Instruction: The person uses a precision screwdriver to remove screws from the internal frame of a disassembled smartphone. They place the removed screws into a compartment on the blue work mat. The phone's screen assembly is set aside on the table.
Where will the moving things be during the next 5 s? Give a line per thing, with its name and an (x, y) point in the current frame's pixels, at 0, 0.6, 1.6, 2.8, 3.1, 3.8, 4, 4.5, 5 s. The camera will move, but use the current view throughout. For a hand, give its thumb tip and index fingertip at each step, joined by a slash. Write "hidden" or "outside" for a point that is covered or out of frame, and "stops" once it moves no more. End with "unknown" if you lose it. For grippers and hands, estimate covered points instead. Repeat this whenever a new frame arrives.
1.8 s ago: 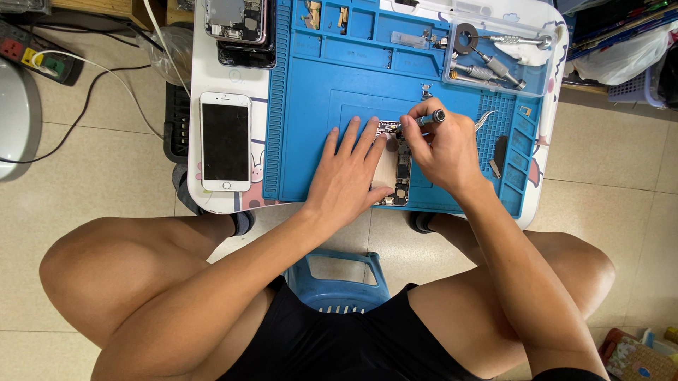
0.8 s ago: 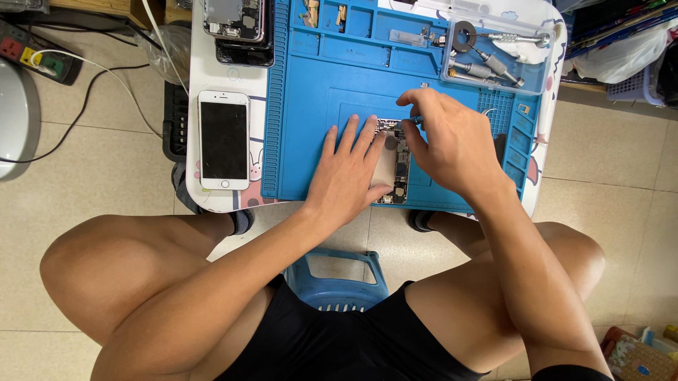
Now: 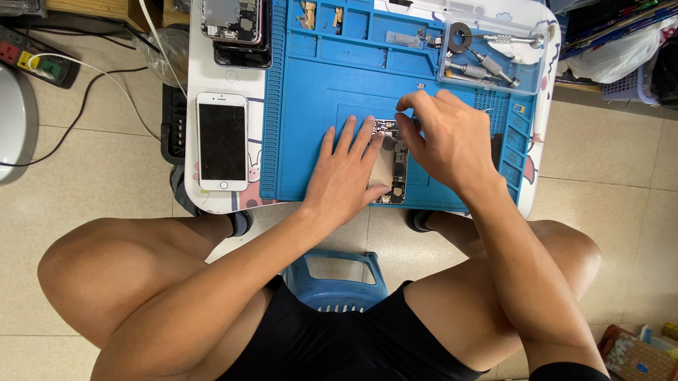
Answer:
blue precision screwdriver: (413, 125) (412, 123) (410, 123) (415, 124) (416, 123) (421, 109) (419, 105) stops
left hand: (389, 190)/(380, 137) (390, 190)/(379, 137) (389, 190)/(380, 137) (385, 189)/(382, 136) (387, 189)/(382, 137) (387, 153)/(362, 110) (390, 155)/(364, 108) (394, 148)/(370, 102) (400, 146)/(378, 99)
right hand: (403, 113)/(402, 109) (403, 117)/(410, 111) (403, 131)/(408, 114) (407, 133)/(408, 111) (412, 128)/(410, 112) (417, 105)/(423, 103) (413, 99)/(418, 97) stops

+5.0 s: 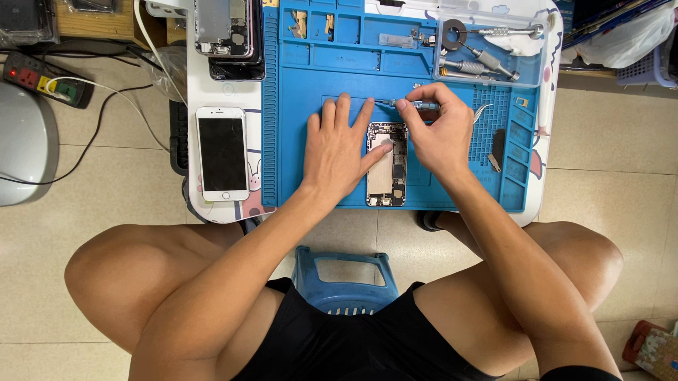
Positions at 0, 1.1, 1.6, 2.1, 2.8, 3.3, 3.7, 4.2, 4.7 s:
blue precision screwdriver: (411, 104) (459, 83) (427, 103) (408, 115) (406, 115) stops
left hand: (394, 147)/(370, 103) (392, 142)/(364, 97) (390, 170)/(371, 128) (383, 185)/(374, 140) stops
right hand: (404, 99)/(410, 96) (454, 72)/(465, 70) (421, 93)/(418, 102) (394, 112)/(401, 114) (389, 113)/(397, 115) stops

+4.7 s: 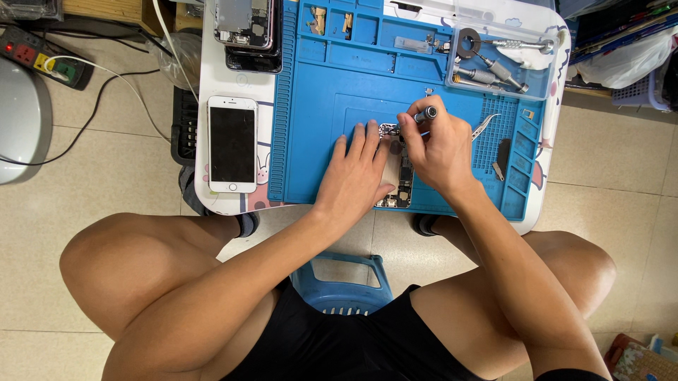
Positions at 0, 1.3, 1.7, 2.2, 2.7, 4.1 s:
left hand: (392, 189)/(386, 138) (395, 189)/(387, 140) (394, 188)/(386, 139) (393, 189)/(386, 139) (393, 188)/(385, 139) (375, 143)/(365, 111)
right hand: (402, 114)/(410, 118) (414, 113)/(411, 100) (410, 112)/(407, 108) (404, 121)/(406, 111) (407, 128)/(408, 105) (408, 107)/(416, 102)

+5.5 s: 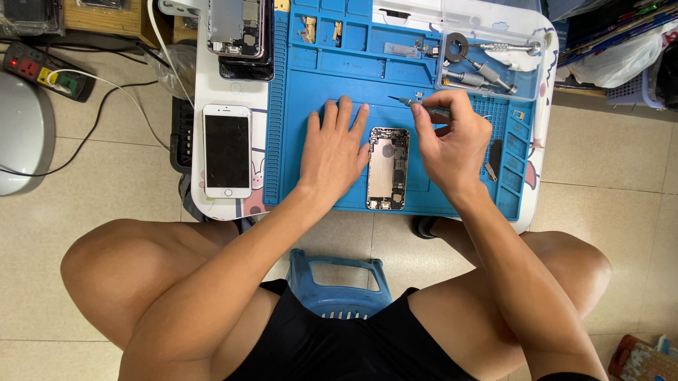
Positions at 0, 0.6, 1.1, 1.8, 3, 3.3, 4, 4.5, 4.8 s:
blue precision screwdriver: (426, 107) (426, 110) (426, 114) (424, 114) (407, 128) stops
left hand: (367, 146)/(365, 108) (369, 146)/(361, 109) (366, 149)/(361, 110) (360, 150)/(362, 108) (374, 174)/(366, 128) stops
right hand: (417, 105)/(427, 105) (420, 108)/(430, 108) (423, 113)/(431, 114) (420, 113)/(429, 113) (397, 126)/(401, 112) (396, 125)/(398, 112) stops

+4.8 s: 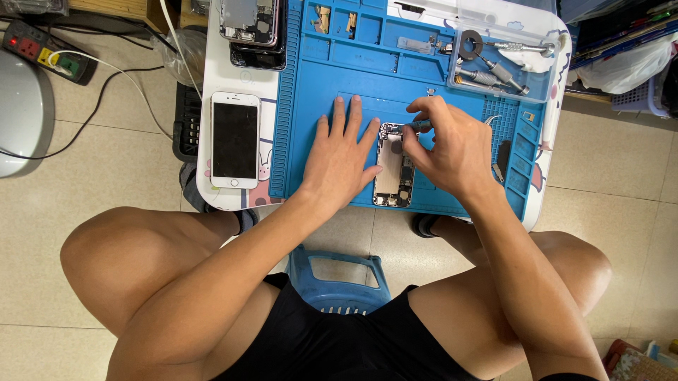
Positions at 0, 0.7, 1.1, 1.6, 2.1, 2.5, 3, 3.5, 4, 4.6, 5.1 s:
blue precision screwdriver: (420, 126) (409, 124) (411, 123) (414, 121) (412, 124) (414, 124) (417, 123) (424, 107) (410, 108) stops
left hand: (381, 170)/(376, 123) (381, 170)/(376, 122) (381, 169)/(377, 121) (381, 170)/(376, 122) (383, 169)/(376, 122) (382, 170)/(376, 123) (383, 168)/(377, 121) (385, 164)/(367, 114) (387, 160)/(364, 111) (388, 152)/(370, 105) (387, 150)/(372, 103)
right hand: (407, 123)/(411, 108) (403, 122)/(396, 104) (394, 118)/(387, 95) (405, 110)/(406, 96) (400, 118)/(397, 103) (402, 118)/(404, 107) (406, 126)/(407, 109) (421, 99)/(429, 99) (404, 104)/(410, 104) (401, 106)/(407, 108) (401, 106)/(406, 109)

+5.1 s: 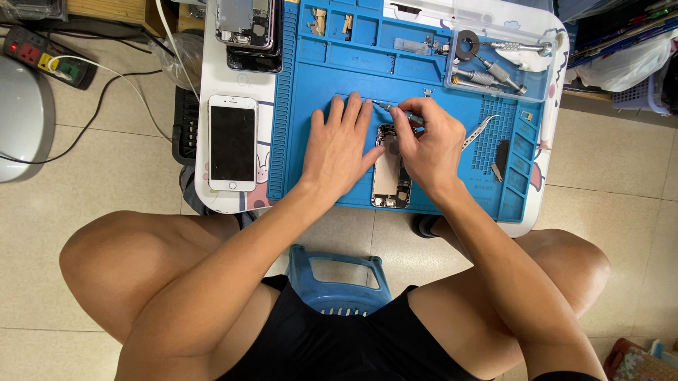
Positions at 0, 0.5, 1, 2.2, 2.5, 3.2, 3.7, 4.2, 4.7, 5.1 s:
blue precision screwdriver: (405, 113) (426, 107) (442, 101) (412, 114) (410, 114) (407, 117) (415, 112) hidden hidden hidden
right hand: (396, 107)/(401, 109) (418, 99)/(423, 105) (443, 91)/(448, 93) (403, 111)/(405, 114) (400, 110)/(403, 114) (392, 116)/(401, 107) (403, 102)/(400, 91) (398, 108)/(396, 100) (397, 111)/(397, 105) (402, 112)/(401, 105)

